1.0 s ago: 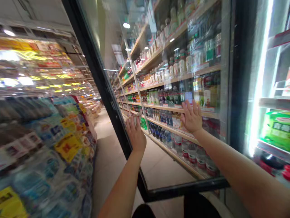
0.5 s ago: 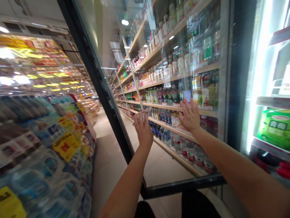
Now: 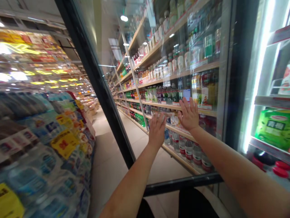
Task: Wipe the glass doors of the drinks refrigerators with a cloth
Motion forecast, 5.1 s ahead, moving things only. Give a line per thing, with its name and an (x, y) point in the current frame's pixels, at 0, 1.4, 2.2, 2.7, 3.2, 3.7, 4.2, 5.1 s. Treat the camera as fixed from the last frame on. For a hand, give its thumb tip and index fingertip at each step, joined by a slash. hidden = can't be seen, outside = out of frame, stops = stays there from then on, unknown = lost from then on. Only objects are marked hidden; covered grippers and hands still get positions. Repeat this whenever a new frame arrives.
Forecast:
small beige cloth: (159, 115) (142, 109) (154, 134) (136, 129) (143, 131) (153, 128) (159, 118) (157, 113)
left hand: (162, 125)/(167, 117) (145, 119)/(148, 109) (157, 143)/(164, 136) (137, 138)/(140, 127) (143, 141)/(148, 129) (153, 135)/(160, 127) (161, 126)/(168, 119) (159, 122)/(166, 113)

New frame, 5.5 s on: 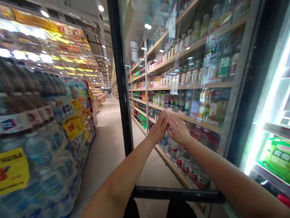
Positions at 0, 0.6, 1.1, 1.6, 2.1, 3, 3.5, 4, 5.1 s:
small beige cloth: (167, 118) (174, 116) (176, 115) (170, 122) (176, 126) (185, 115) (175, 107) (172, 101) (177, 113)
left hand: (165, 125)/(168, 115) (156, 109)/(154, 97) (157, 111)/(156, 100) stops
right hand: (169, 127)/(165, 117) (177, 121)/(173, 111) (177, 121)/(176, 111) (174, 127)/(168, 118) (180, 132)/(173, 124) (189, 122)/(181, 113) (177, 116)/(169, 108) (173, 109)/(168, 100) (179, 119)/(173, 109)

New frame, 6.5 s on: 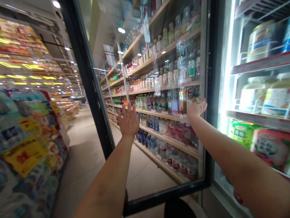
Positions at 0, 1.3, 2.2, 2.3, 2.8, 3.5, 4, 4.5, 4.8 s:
small beige cloth: (197, 102) (165, 118) (159, 117) (158, 120) (168, 107) (172, 106) (154, 122) (183, 106) (162, 104)
right hand: (195, 103)/(203, 97) (168, 125)/(161, 118) (162, 123)/(155, 115) (161, 128)/(152, 123) (168, 111)/(168, 100) (173, 109)/(171, 98) (156, 128)/(148, 122) (181, 108)/(186, 98) (164, 110)/(161, 99)

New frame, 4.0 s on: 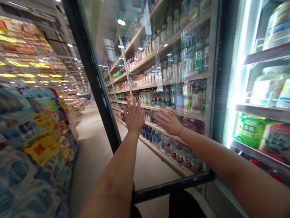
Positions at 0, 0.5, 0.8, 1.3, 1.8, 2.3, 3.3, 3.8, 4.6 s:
small beige cloth: (159, 117) (189, 100) (167, 99) (166, 99) (170, 105) (176, 107) (168, 105) (159, 120) (170, 117)
right hand: (161, 123)/(153, 117) (187, 103)/(192, 92) (169, 105)/(166, 94) (169, 103)/(165, 93) (172, 111)/(169, 99) (177, 112)/(174, 100) (170, 110)/(165, 100) (163, 127)/(155, 119) (173, 122)/(169, 112)

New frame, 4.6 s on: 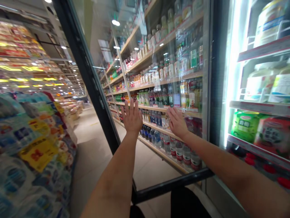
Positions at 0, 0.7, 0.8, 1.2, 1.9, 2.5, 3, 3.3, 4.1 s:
small beige cloth: (169, 116) (168, 114) (173, 121) (166, 113) (183, 110) (157, 128) (188, 113) (174, 117) (181, 116)
right hand: (171, 121)/(166, 111) (170, 121)/(165, 111) (175, 125)/(171, 115) (167, 116)/(163, 106) (183, 114)/(184, 102) (162, 137)/(152, 132) (187, 116)/(190, 105) (175, 122)/(172, 111) (182, 119)/(183, 107)

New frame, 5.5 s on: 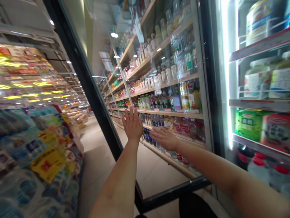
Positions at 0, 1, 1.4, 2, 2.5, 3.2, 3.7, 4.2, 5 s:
small beige cloth: (154, 133) (156, 130) (170, 107) (156, 122) (181, 118) (176, 104) (173, 124) (173, 106) (161, 119)
right hand: (160, 141)/(150, 137) (161, 137)/(151, 133) (171, 112)/(167, 102) (160, 129)/(151, 123) (182, 122)/(180, 110) (177, 108)/(173, 97) (177, 132)/(168, 125) (175, 110)/(170, 101) (166, 126)/(157, 120)

